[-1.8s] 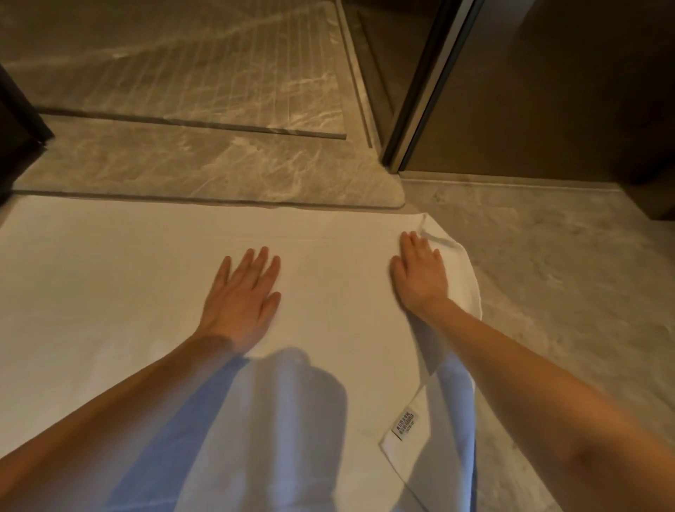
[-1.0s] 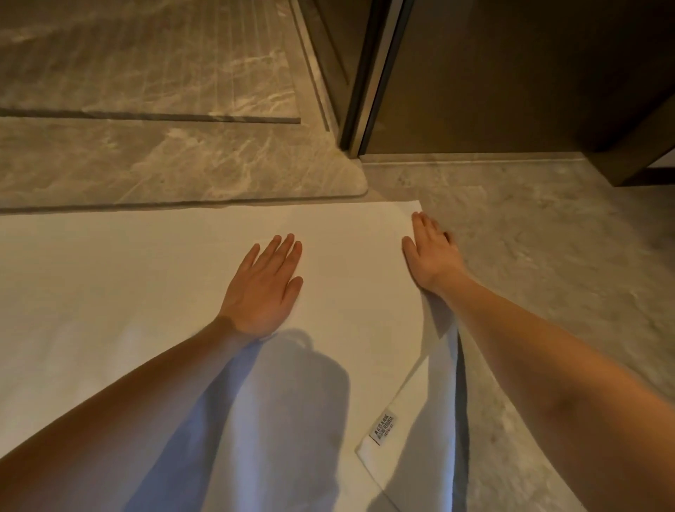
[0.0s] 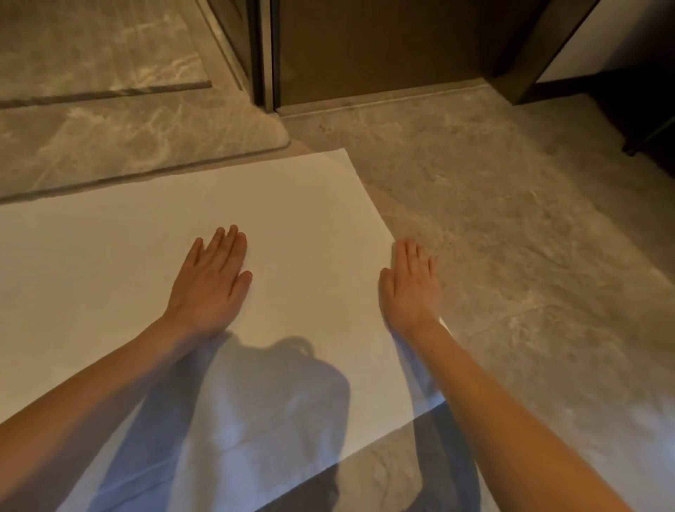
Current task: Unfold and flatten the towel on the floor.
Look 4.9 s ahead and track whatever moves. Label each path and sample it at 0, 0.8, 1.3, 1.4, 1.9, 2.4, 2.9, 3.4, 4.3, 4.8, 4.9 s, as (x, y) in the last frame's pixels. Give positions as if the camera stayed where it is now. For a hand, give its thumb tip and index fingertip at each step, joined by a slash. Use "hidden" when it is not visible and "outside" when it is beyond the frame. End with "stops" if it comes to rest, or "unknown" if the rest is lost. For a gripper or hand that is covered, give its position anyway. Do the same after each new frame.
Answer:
white towel: (142, 322) (113, 339) (172, 324) (170, 325) (148, 334) (152, 336) (146, 341) (119, 355) (142, 340) (156, 340) (163, 340)
left hand: (245, 271)/(237, 237) (286, 338)/(287, 298) (179, 318)/(172, 278) (126, 331)/(116, 290) (245, 375)/(231, 334) (89, 438)/(64, 392) (188, 461)/(171, 410) (241, 381)/(234, 337) (179, 336)/(172, 295) (176, 293)/(167, 255) (187, 279)/(178, 243)
right hand: (390, 268)/(405, 241) (402, 318)/(418, 285) (235, 291)/(233, 256) (235, 291)/(235, 255) (239, 313)/(240, 278) (297, 326)/(298, 287) (292, 373)/(290, 329) (258, 360)/(257, 318) (213, 319)/(214, 278) (204, 268)/(212, 232) (190, 258)/(194, 223)

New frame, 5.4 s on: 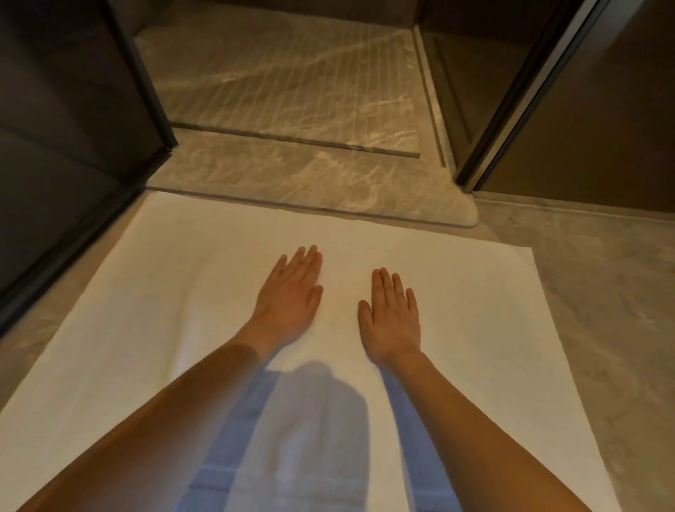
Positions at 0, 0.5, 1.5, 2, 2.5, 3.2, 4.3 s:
white towel: (314, 348) (320, 334) (336, 341) (308, 335) (325, 337) (332, 350) (309, 355)
left hand: (313, 281)/(312, 250) (298, 253)/(300, 227) (144, 297)/(139, 265) (247, 254)/(248, 226) (142, 236)/(131, 213) (107, 335)/(99, 303) (145, 350)/(132, 316)
right hand: (365, 300)/(378, 272) (372, 267)/(379, 242) (276, 276)/(288, 248) (250, 246)/(262, 220) (249, 248)/(263, 221) (248, 314)/(257, 279) (338, 339)/(342, 304)

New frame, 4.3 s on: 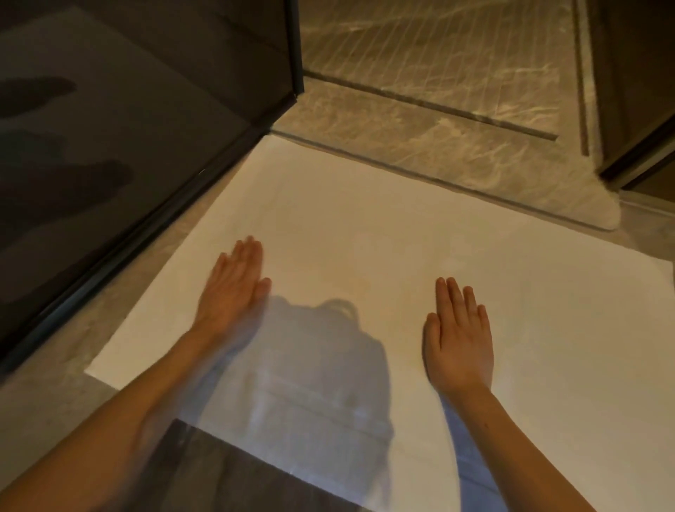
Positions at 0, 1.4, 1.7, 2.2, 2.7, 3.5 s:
white towel: (406, 322) (441, 353) (409, 344) (398, 320) (380, 313) (399, 315)
left hand: (262, 279)/(253, 246) (176, 327)/(164, 290) (305, 335)/(306, 296) (277, 329)/(271, 290) (401, 398)/(408, 354) (398, 294)/(407, 261)
right hand: (437, 315)/(445, 282) (356, 370)/(370, 328) (319, 336)/(331, 299) (521, 416)/(547, 384) (478, 417)/(502, 381) (411, 287)/(425, 261)

